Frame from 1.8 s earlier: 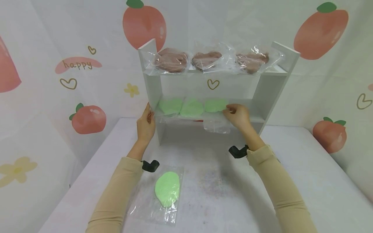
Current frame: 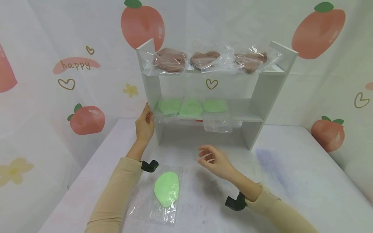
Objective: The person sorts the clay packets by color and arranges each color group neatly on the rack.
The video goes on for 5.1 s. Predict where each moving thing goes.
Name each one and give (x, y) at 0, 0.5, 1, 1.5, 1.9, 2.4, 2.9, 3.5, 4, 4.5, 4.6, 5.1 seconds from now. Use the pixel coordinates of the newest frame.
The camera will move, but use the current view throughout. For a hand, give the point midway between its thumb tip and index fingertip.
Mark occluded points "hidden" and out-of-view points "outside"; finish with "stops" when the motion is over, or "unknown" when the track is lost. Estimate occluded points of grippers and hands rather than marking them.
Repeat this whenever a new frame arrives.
green clay packet in clear bag: (167, 188) (167, 188) (167, 188) (167, 188) (166, 188) (169, 187) (176, 184) (182, 176) (188, 168) (197, 158) (199, 155) (209, 142)
right hand: (196, 157) (183, 174) (176, 180) (171, 181) (170, 184) (174, 183) (178, 180) (184, 174) (189, 165) (201, 155) (204, 153) (217, 143)

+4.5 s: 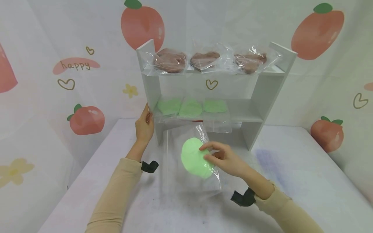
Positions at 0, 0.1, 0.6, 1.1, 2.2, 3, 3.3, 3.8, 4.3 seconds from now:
green clay packet in clear bag: (196, 158) (199, 155) (209, 143) (218, 133) (245, 112) (246, 114) (245, 113) stops
right hand: (201, 156) (204, 154) (217, 143) (226, 132) (252, 112) (250, 115) stops

